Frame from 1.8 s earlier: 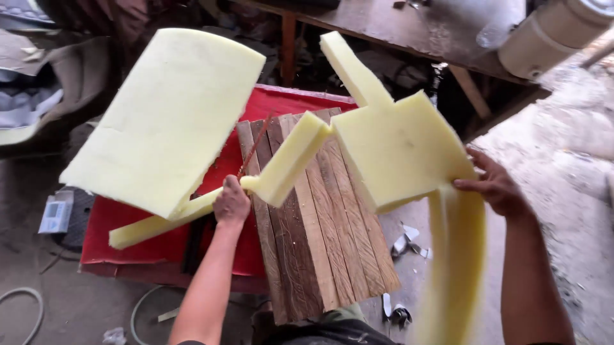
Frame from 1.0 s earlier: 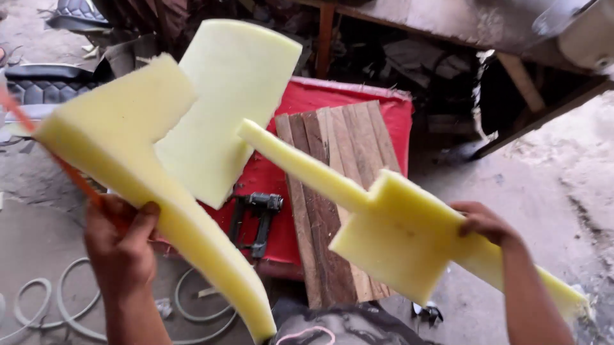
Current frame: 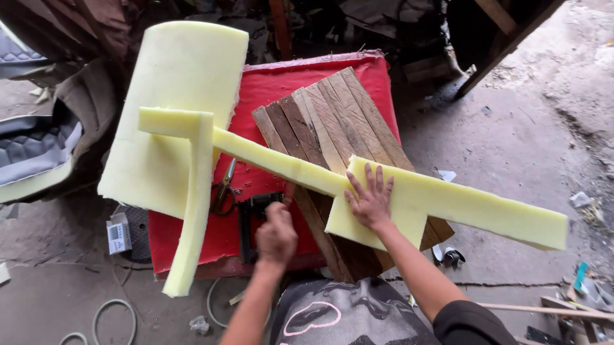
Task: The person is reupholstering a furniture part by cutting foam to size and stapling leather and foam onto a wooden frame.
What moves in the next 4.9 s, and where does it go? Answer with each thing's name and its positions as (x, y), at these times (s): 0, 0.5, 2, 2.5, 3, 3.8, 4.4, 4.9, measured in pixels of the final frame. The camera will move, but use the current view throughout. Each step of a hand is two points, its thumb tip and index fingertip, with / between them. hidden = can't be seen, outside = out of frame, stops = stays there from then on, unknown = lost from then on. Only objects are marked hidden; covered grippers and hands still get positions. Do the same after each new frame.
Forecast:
wide L-shaped yellow foam piece: (403, 201) (405, 200) (390, 205) (410, 162) (433, 112) (361, 138) (360, 132) (359, 133)
straight yellow foam strip: hidden hidden hidden (277, 165) (291, 193) (211, 221) (115, 157) (154, 182)
orange hacksaw blade: (291, 187) (335, 206) (290, 209) (261, 141) (231, 173) (174, 233) (79, 159) (121, 181)
left hand: (283, 215)/(282, 209) (329, 237)/(328, 237) (290, 248)/(288, 258) (308, 170)/(281, 174) (295, 225)/(284, 215) (238, 270)/(219, 276) (155, 194)/(137, 197) (153, 189)/(143, 204)
right hand: (346, 191)/(348, 172) (346, 193)/(342, 179) (417, 216)/(420, 158) unknown

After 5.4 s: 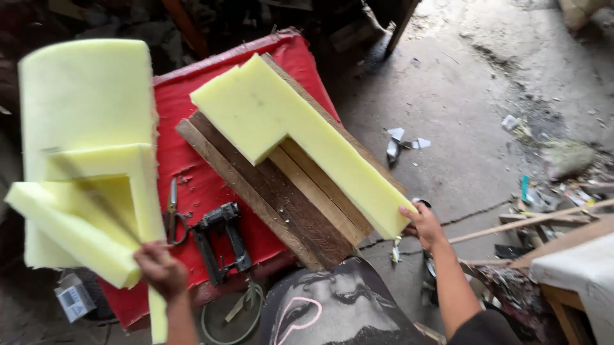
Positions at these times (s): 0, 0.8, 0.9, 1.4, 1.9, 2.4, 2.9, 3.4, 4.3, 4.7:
wide L-shaped yellow foam piece: (283, 125) (289, 122) (288, 122) (288, 121) (284, 124) (283, 121) (289, 122) (274, 115) (320, 150) (323, 150)
small yellow foam block: hidden hidden hidden hidden hidden (383, 225) (398, 216) (190, 212) (189, 197) (189, 197)
orange hacksaw blade: (98, 199) (379, 207) (380, 213) (397, 202) (382, 216) (361, 236) (318, 206) (154, 170) (255, 153) (257, 149)
left hand: (147, 246)/(158, 246) (349, 238)/(351, 231) (358, 237)/(356, 230) (371, 235)/(368, 235) (354, 247)/(352, 251) (329, 268)/(330, 267) (329, 265)/(310, 244) (178, 212)/(172, 212) (244, 193)/(249, 186) (247, 191)/(253, 190)
right hand: (400, 207)/(403, 206) (400, 200)/(406, 201) (400, 200)/(406, 201) (397, 201)/(401, 201) (399, 205)/(400, 204) (406, 205)/(401, 204) (426, 201)/(422, 196) (277, 148)/(290, 93) (262, 152)/(265, 132) (262, 154)/(267, 134)

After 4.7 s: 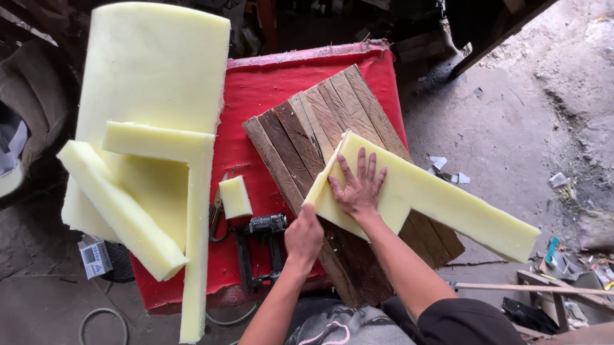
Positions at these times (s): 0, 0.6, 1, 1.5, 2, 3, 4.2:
wide L-shaped yellow foam piece: (393, 190) (390, 191) (392, 191) (395, 197) (428, 169) (391, 156) (399, 128)
thin yellow foam sliver: hidden hidden (316, 183) (322, 176) (234, 165) (228, 169) (228, 169)
orange hacksaw blade: (326, 172) (304, 219) (292, 243) (314, 133) (231, 137) (237, 154) (237, 154)
wooden slat panel: (350, 182) (350, 182) (350, 182) (350, 182) (350, 182) (360, 183) (322, 155)
left hand: (309, 218)/(313, 216) (293, 240)/(296, 244) (278, 279)/(279, 276) (313, 195)/(301, 191) (241, 177)/(225, 175) (363, 284)/(335, 284) (398, 252)/(396, 261)
right hand: (329, 177)/(338, 156) (328, 179)/(341, 152) (330, 179)/(343, 151) (402, 209)/(421, 170) (447, 173)/(453, 164) (443, 196)/(437, 198) (389, 68)/(390, 49)

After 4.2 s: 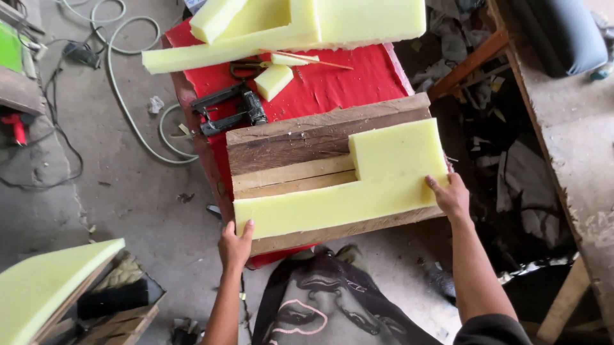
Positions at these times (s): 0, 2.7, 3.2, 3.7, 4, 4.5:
wide L-shaped yellow foam piece: (369, 187) (276, 197) (276, 197) (276, 197) (370, 159) (418, 153)
black pneumatic staple gun: (228, 108) (234, 109) (234, 108) (231, 104) (205, 135) (245, 300)
left hand: (252, 221)/(243, 225) (255, 133)/(247, 113) (240, 120)/(237, 108) (231, 115)/(228, 94) (210, 135)/(211, 126) (264, 297)/(262, 304)

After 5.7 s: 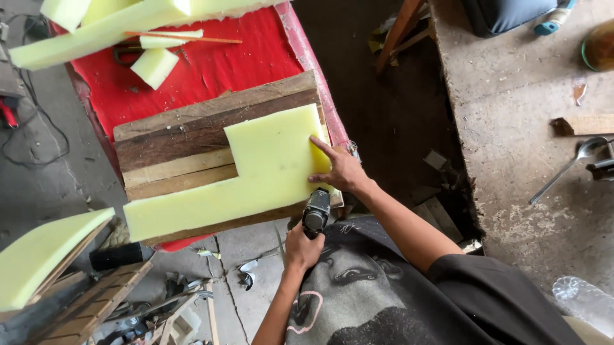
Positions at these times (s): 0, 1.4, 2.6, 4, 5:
wide L-shaped yellow foam piece: (254, 182) (274, 155) (227, 191) (129, 208) (167, 199)
black pneumatic staple gun: (315, 216) (303, 94) (221, 289) (118, 269) (121, 265)
left hand: (316, 237)/(316, 228) (299, 107)/(297, 109) (241, 308)/(240, 312) (113, 288)/(125, 273) (123, 286)/(129, 284)
right hand: (309, 180)/(312, 136) (307, 133)/(325, 118) (238, 190)/(235, 154) (136, 213)/(144, 196) (138, 219)/(144, 192)

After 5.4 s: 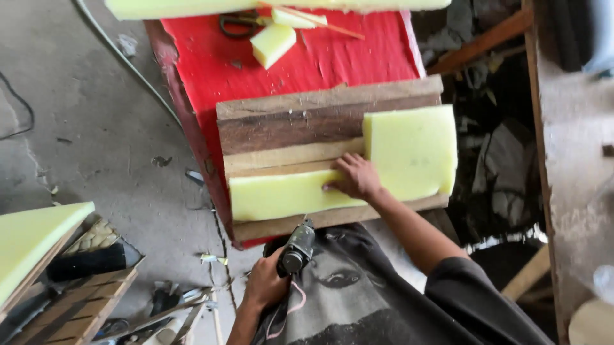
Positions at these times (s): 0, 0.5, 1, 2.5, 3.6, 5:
wide L-shaped yellow foam piece: (379, 172) (384, 170) (388, 168) (435, 102) (387, 164) (396, 162)
straight yellow foam strip: outside outside outside outside (290, 155) (296, 152)
black pneumatic staple gun: (296, 251) (330, 230) (332, 233) (225, 75) (214, 66) (214, 66)
left hand: (290, 265)/(294, 246) (341, 250)/(338, 249) (341, 251)/(333, 240) (229, 35)/(221, 40) (211, 180)/(217, 152) (276, 30)/(275, 18)
right hand: (324, 186)/(334, 165) (323, 188)/(332, 168) (324, 189)/(334, 168) outside (378, 144)/(395, 116) (350, 148)/(362, 128)

